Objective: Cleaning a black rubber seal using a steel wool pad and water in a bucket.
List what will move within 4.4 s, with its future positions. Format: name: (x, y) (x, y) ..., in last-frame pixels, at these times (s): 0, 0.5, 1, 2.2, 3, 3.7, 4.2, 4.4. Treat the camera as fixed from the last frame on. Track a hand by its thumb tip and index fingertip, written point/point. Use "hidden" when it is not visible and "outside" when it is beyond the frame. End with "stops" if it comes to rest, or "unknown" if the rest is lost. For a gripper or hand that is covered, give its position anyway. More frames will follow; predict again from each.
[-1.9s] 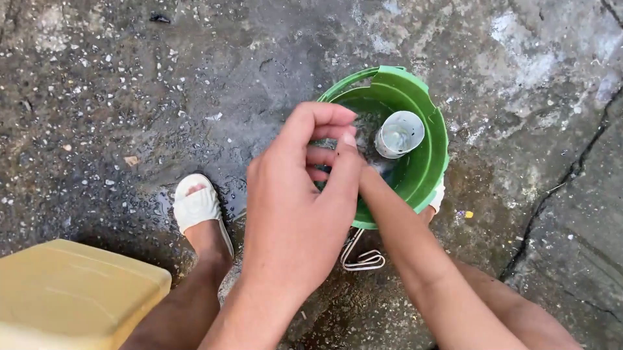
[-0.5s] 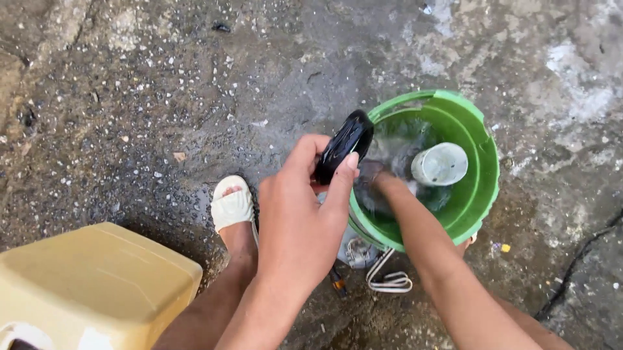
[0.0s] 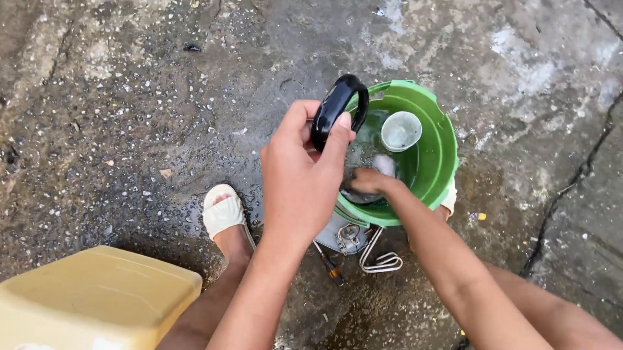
black rubber seal: (341, 111) (346, 122) (371, 143) (407, 155) (424, 169) (399, 167) (414, 163) (398, 153)
steel wool pad: hidden (355, 155) (439, 142) (454, 142) (499, 102) (471, 132) (468, 125) (486, 119)
left hand: (347, 120)/(342, 125) (336, 125)/(335, 129) (366, 145)/(355, 142) (410, 167)/(428, 105) (426, 180)/(452, 131) (424, 177)/(415, 152) (416, 166)/(431, 144) (394, 169)/(408, 150)
right hand: (339, 188)/(347, 184) (356, 143)/(353, 151) (431, 152)/(429, 123) (420, 147)/(435, 132) (481, 101)/(497, 81) (464, 142)/(476, 101) (462, 136)/(482, 94) (464, 135)/(500, 79)

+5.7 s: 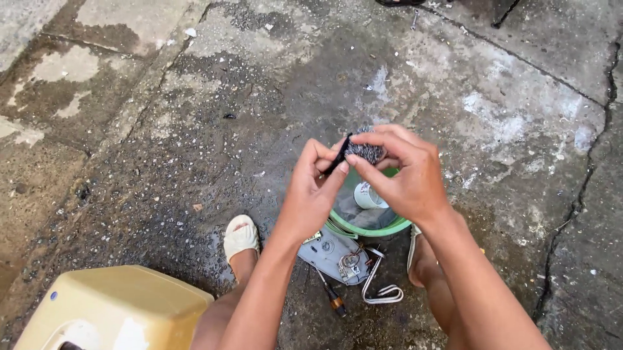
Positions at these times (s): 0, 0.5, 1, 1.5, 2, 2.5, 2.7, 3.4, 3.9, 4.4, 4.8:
black rubber seal: (339, 156) (344, 151) (349, 154) (351, 146) (347, 158) (348, 157) (354, 150) (360, 152) (353, 148) (368, 159) (359, 139)
steel wool pad: (365, 149) (373, 155) (382, 148) (381, 134) (371, 136) (367, 145) (361, 151) (408, 121) (392, 124) (386, 135) (370, 156)
left hand: (348, 159)/(341, 161) (345, 165)/(346, 166) (346, 167)/(346, 166) (342, 149)/(325, 150) (358, 164)/(353, 132) (359, 166)/(356, 133) (359, 167)/(356, 135) (369, 170)/(369, 133) (351, 151)/(360, 143) (364, 175)/(374, 155) (357, 166)/(371, 148)
right hand: (357, 155)/(356, 131) (364, 150)/(361, 144) (366, 144)/(364, 140) (382, 130)/(380, 122) (360, 147)/(363, 116) (352, 152)/(352, 139) (355, 153)/(352, 140) (390, 123)/(395, 109) (390, 138)/(402, 112) (364, 141)/(380, 123) (355, 160)/(368, 142)

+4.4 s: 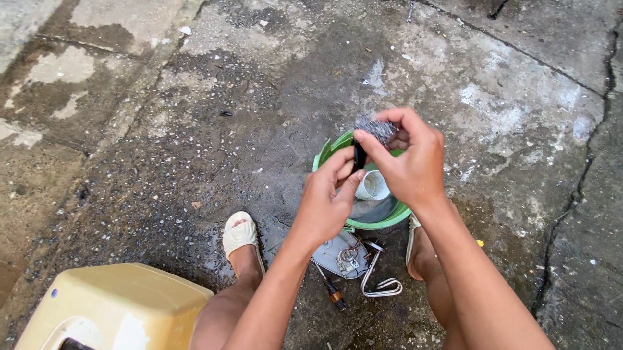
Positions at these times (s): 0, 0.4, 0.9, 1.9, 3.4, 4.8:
black rubber seal: (359, 156) (349, 135) (328, 153) hidden (364, 155) (329, 160)
steel wool pad: (377, 130) (361, 152) (391, 130) (447, 181) (407, 164) (371, 161)
left hand: (356, 171)/(365, 151) (348, 162)/(361, 144) (306, 138)/(320, 153) (338, 190)/(340, 188) (337, 146)/(344, 140) (317, 127)/(340, 150)
right hand: (354, 137)/(370, 119) (346, 157)/(359, 139) (389, 132)/(397, 121) (437, 190)/(446, 172) (380, 151)/(389, 156) (365, 163)/(373, 138)

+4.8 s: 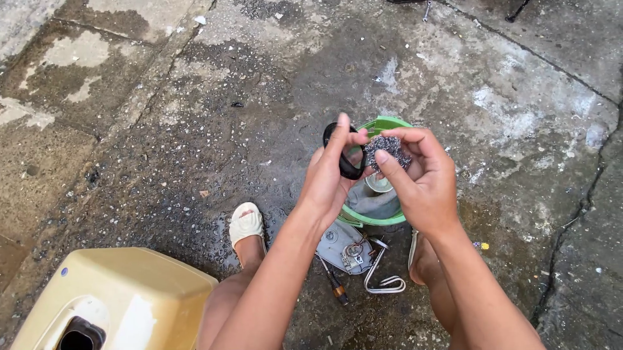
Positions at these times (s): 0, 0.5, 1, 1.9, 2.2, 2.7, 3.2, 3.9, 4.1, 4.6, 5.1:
black rubber seal: (346, 151) (361, 153) (372, 140) (381, 138) (379, 138) (379, 139) (369, 152) stops
steel wool pad: (387, 154) (397, 137) (399, 138) (383, 163) (382, 157) (385, 158) (396, 139) (395, 141) (393, 138) (410, 128) (386, 144)
left hand: (335, 116)/(357, 141) (374, 162)/(368, 168) (372, 151)/(386, 140) (370, 157)/(385, 132) (366, 158)/(382, 133) (366, 159)/(379, 136) (365, 159)/(377, 137) (365, 160)/(378, 139) (360, 160)/(373, 141) (363, 154)/(375, 136) (359, 142)/(365, 139)
right hand: (382, 155)/(391, 130) (403, 148)/(411, 111) (396, 147)/(400, 120) (378, 160)/(377, 143) (376, 157)/(375, 140) (376, 159)/(377, 142) (378, 152)/(381, 136) (378, 147)/(383, 136) (371, 149)/(378, 136) (404, 125)/(410, 109) (393, 146)/(386, 124)

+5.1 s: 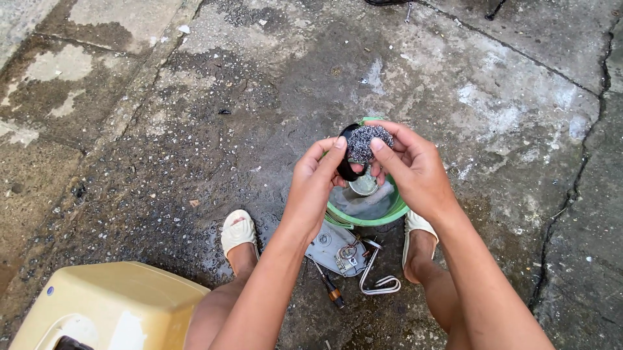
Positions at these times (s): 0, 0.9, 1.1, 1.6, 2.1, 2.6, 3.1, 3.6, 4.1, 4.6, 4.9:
black rubber seal: (349, 154) (351, 139) (346, 140) (351, 148) (347, 151) (344, 157) (344, 158) (342, 148) (345, 151) (351, 158) (355, 153)
steel wool pad: (368, 144) (381, 137) (370, 145) (379, 146) (363, 157) (365, 157) (368, 153) (367, 159) (359, 173) (396, 145) (383, 140)
left hand: (341, 143)/(348, 140) (354, 159)/(361, 140) (353, 156)/(364, 140) (352, 164)/(365, 146) (343, 159)/(360, 141) (340, 165)/(358, 149) (342, 166)/(359, 150) (341, 159)/(356, 140) (336, 161)/(353, 145) (336, 164)/(352, 147) (354, 164)/(359, 147)
right hand: (375, 145)/(367, 124) (381, 140)/(377, 124) (363, 155)/(364, 129) (365, 152)/(363, 139) (351, 163)/(347, 151) (353, 159)/(349, 150) (353, 154)/(354, 149) (353, 153)/(354, 151) (350, 161)/(349, 160) (381, 140)/(381, 138) (384, 144)/(381, 127)

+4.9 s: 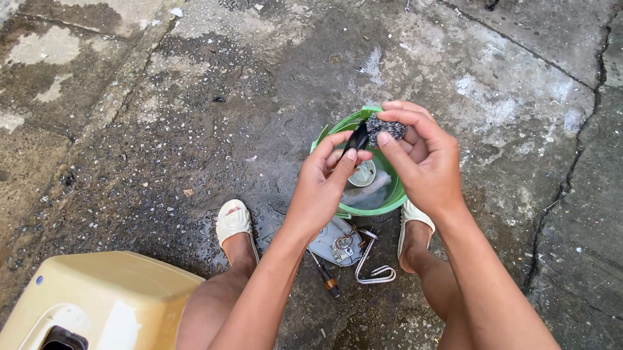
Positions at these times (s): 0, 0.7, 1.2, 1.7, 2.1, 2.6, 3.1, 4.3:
black rubber seal: (356, 142) (345, 149) (346, 142) (348, 141) (346, 131) (353, 135) (359, 133) (349, 140)
steel wool pad: (386, 128) (369, 147) (370, 138) (374, 137) (372, 131) (382, 130) (385, 124) (370, 133)
right hand: (386, 133)/(384, 115) (356, 145)/(362, 131) (353, 146)/(356, 134) (364, 136)/(369, 127) (359, 132)/(366, 124) (378, 129)/(381, 116) (391, 130)/(388, 101) (367, 147)/(371, 110)

